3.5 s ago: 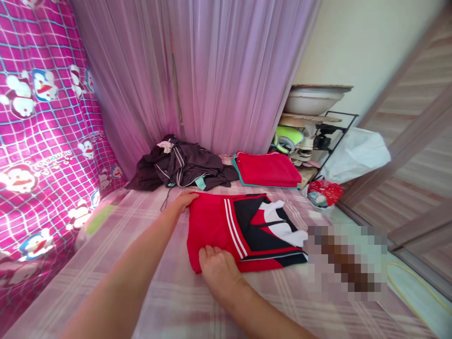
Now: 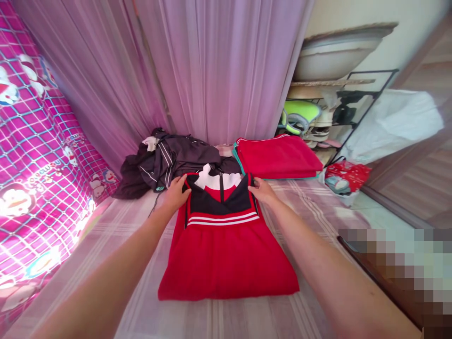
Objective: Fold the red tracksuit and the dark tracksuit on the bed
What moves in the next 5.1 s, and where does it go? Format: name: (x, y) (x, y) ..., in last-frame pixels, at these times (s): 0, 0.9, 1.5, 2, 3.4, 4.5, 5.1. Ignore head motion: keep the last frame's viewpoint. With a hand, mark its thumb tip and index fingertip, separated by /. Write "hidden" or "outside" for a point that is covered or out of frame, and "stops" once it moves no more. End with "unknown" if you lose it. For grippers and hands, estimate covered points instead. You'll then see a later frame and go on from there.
red tracksuit top with white collar: (226, 240) (221, 234) (221, 259) (222, 262) (228, 259) (219, 258) (221, 257)
left hand: (189, 188)/(188, 174) (214, 292)/(216, 246) (158, 302)/(170, 286) (179, 222)/(174, 224) (214, 261)/(215, 249) (132, 247)/(130, 244) (210, 240)/(205, 221)
right hand: (246, 184)/(246, 175) (249, 288)/(238, 249) (305, 292)/(272, 269) (268, 226)/(261, 218) (264, 243)/(254, 228) (265, 241)/(258, 223) (237, 264)/(232, 240)

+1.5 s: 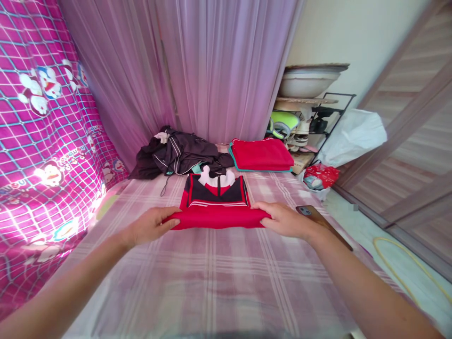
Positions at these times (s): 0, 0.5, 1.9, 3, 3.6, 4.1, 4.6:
red tracksuit top with white collar: (217, 205) (217, 217) (221, 216) (215, 217) stops
left hand: (181, 222)/(184, 222) (189, 189)/(185, 193) (212, 213)/(213, 208) (157, 203)/(154, 203) (209, 206)/(205, 195) (194, 208)/(193, 199) (180, 214)/(184, 208)
right hand: (264, 221)/(248, 214) (249, 196)/(245, 192) (246, 208)/(240, 200) (247, 205)/(243, 196) (227, 220)/(224, 206) (240, 211)/(238, 202) (259, 213)/(252, 209)

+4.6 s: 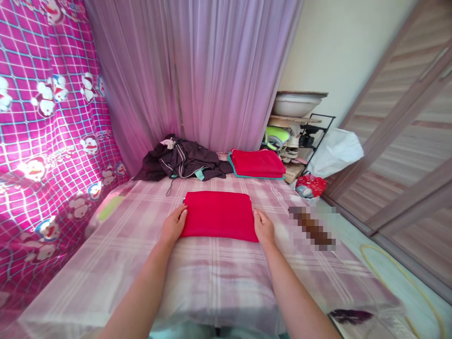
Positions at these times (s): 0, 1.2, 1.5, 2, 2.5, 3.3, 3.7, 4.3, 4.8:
red tracksuit top with white collar: (218, 216) (217, 215) (219, 217) (218, 218) (219, 218) (216, 218) (216, 222) stops
left hand: (185, 211)/(188, 207) (178, 228)/(177, 232) (176, 234)/(178, 240) (179, 211)/(180, 213) (192, 196)/(190, 200) (208, 195)/(207, 190) (214, 201)/(212, 194) (205, 203)/(203, 195) (207, 203)/(204, 194)
right hand: (256, 212)/(249, 209) (252, 228)/(253, 234) (258, 227)/(258, 233) (259, 223)/(259, 221) (246, 195)/(245, 197) (229, 193)/(227, 187) (226, 198)/(228, 195) (237, 200)/(238, 197) (237, 200)/(239, 196)

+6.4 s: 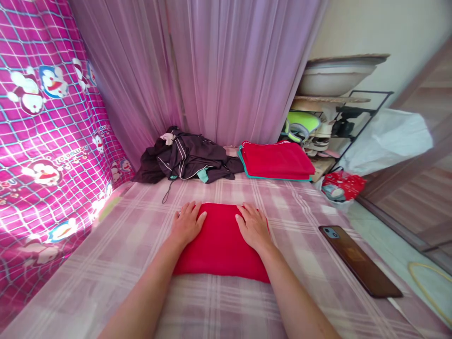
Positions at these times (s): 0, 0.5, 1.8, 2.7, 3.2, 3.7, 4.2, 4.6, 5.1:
left hand: (204, 214)/(201, 203) (186, 215)/(186, 205) (139, 213)/(134, 208) (171, 227)/(173, 214) (173, 220)/(174, 209) (153, 207)/(148, 201) (130, 210)/(121, 205) (154, 211)/(149, 204) (194, 211)/(196, 205)

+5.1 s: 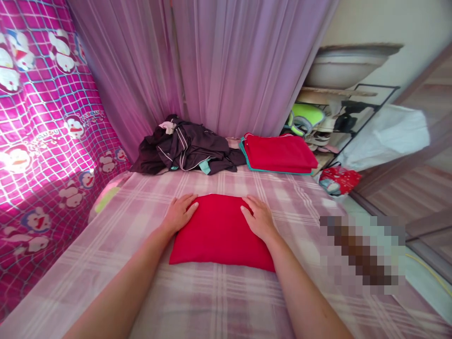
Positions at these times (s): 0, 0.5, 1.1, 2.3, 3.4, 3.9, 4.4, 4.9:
red tracksuit top with white collar: (219, 231) (227, 230) (228, 232) (234, 182) (229, 205) stops
left hand: (197, 202)/(198, 196) (193, 202)/(194, 201) (190, 208)/(188, 205) (181, 175)/(185, 169) (215, 234)/(224, 221) (192, 228)/(203, 221) (187, 226)/(194, 218) (180, 207)/(175, 216)
right hand: (243, 206)/(239, 199) (258, 206)/(252, 205) (259, 214)/(256, 212) (278, 182)/(275, 173) (246, 233)/(237, 219) (265, 230)/(254, 221) (270, 230)/(262, 219) (278, 215)/(277, 222)

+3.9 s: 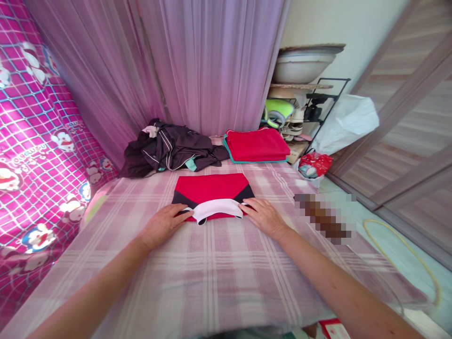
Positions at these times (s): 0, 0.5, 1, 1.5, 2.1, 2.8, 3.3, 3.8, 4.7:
red tracksuit top with white collar: (213, 195) (213, 194) (214, 195) (213, 197) (213, 196) (233, 164) (260, 130) (259, 135) (259, 136)
left hand: (183, 220)/(193, 214) (178, 219)/(184, 212) (170, 202)/(167, 212) (183, 210)/(174, 216) (186, 212)/(176, 214) (196, 162)/(192, 165) (241, 141)/(238, 143) (235, 149)/(231, 156) (206, 173)/(205, 172)
right hand: (248, 213)/(239, 207) (253, 212)/(246, 204) (258, 198)/(259, 205) (249, 202)/(252, 211) (248, 200)/(251, 205) (270, 161)/(271, 163) unknown

